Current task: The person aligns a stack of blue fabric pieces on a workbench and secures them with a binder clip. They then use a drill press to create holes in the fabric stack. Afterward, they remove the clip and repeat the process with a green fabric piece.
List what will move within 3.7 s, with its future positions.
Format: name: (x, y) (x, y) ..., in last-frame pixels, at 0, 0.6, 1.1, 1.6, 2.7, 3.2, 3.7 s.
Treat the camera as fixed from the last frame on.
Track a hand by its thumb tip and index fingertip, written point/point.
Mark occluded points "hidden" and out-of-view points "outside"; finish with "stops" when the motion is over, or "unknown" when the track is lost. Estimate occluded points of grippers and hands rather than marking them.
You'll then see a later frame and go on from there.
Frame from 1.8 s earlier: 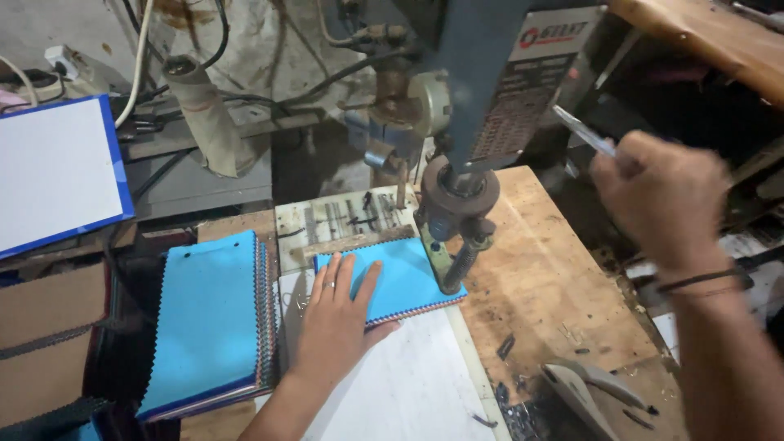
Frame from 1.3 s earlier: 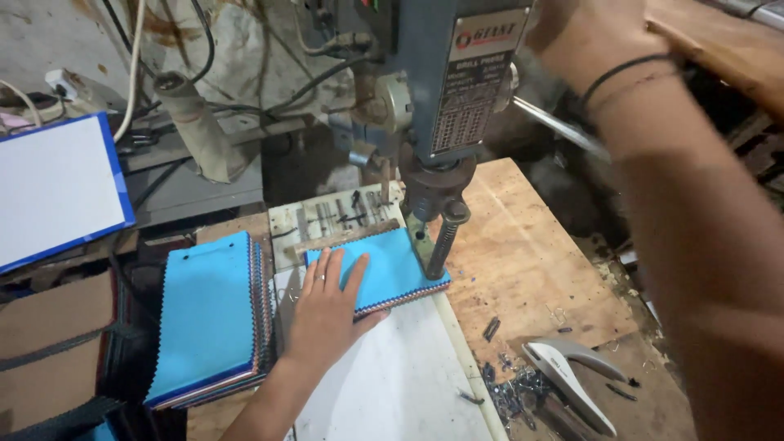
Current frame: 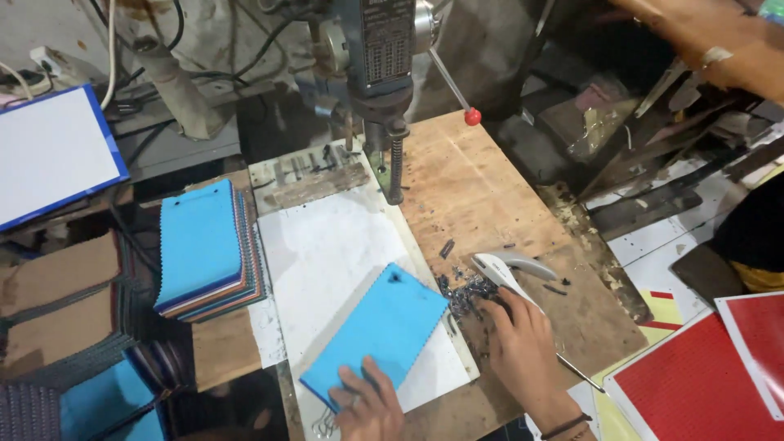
clipped fabric swatch stack with blue and green faces: (375, 339) (383, 344) (385, 333) (390, 332) (390, 340) (382, 339) (369, 290)
screwdriver with dark reddish handle: (549, 347) (510, 291) (478, 345) (445, 328) hidden hidden (502, 322)
left hand: (376, 385)/(366, 362) (415, 297)/(377, 290) (403, 292)/(391, 275) (411, 295)/(395, 272) (412, 291)/(393, 275) (389, 328)/(371, 309) (334, 334)/(312, 297)
right hand: (501, 327)/(482, 303) (503, 314)/(525, 255) (547, 356)/(515, 348) (477, 344)/(459, 315) (414, 287)/(403, 256) (407, 284)/(398, 271) (431, 289)/(409, 245)

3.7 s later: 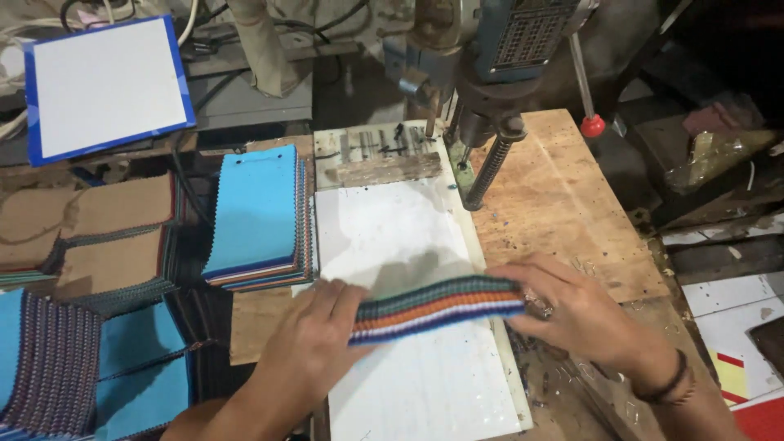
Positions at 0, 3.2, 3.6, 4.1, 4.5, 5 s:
clipped fabric swatch stack with blue and green faces: (435, 309) (425, 291) (421, 291) (417, 290) (422, 258) (416, 201)
left hand: (383, 345)/(366, 299) (365, 355)/(353, 312) (354, 359)/(351, 320) (357, 333)/(348, 319) (364, 290)/(357, 276) (364, 220)/(353, 205)
right hand: (504, 320)/(491, 266) (557, 351)/(560, 310) (484, 329)/(482, 304) (482, 324)/(480, 301) (484, 295)/(481, 270) (477, 227)/(480, 207)

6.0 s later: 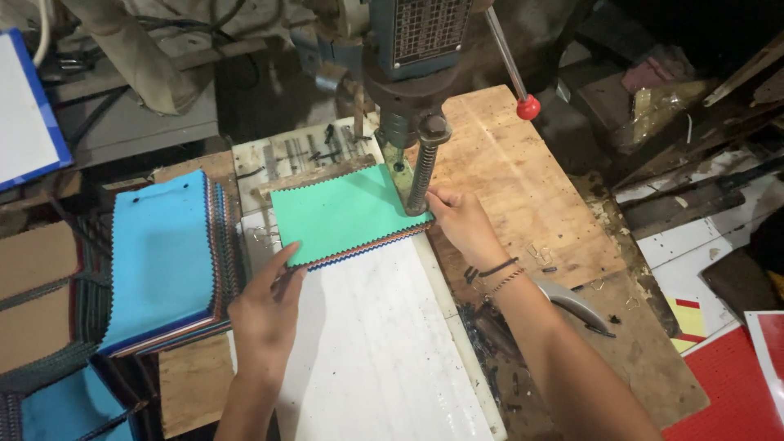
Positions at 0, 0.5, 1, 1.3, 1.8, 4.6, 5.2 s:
drill press feed handle with red knobs: (507, 56) (507, 56) (507, 56) (507, 56) (507, 56) outside (543, 28)
left hand: (300, 274)/(294, 248) (297, 273)/(293, 248) (298, 273)/(290, 247) (337, 276)/(312, 224) (349, 262)/(311, 206) (297, 266)/(296, 218) (306, 269)/(298, 218)
right hand: (424, 192)/(415, 208) (426, 194)/(409, 197) (428, 195)/(419, 199) (421, 193)/(409, 194) (418, 191)/(408, 195) outside outside

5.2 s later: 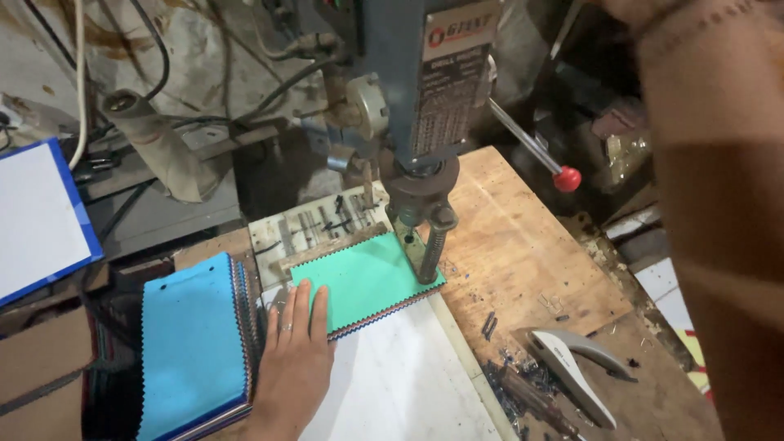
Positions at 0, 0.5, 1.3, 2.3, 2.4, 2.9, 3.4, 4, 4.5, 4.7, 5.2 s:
drill press feed handle with red knobs: (521, 98) (534, 85) (574, 46) (578, 71) (579, 75) (575, 82) (577, 87) (580, 90) (581, 96) (580, 97) (578, 103)

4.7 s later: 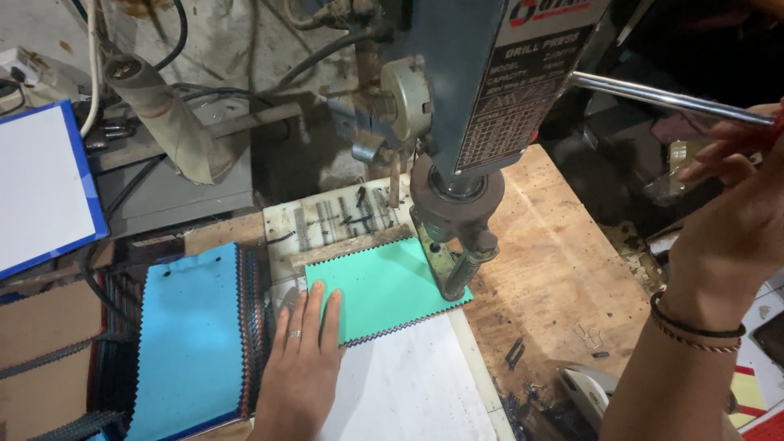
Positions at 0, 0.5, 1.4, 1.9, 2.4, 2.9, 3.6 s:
drill press feed handle with red knobs: (670, 99) (663, 107) (659, 113) (652, 114) (628, 100) (611, 88) (602, 98)
right hand: outside/(743, 119) outside/(731, 133) outside/(743, 133) outside/(731, 146) (664, 101)/(685, 157) (640, 85)/(667, 157) (626, 104)/(672, 171)

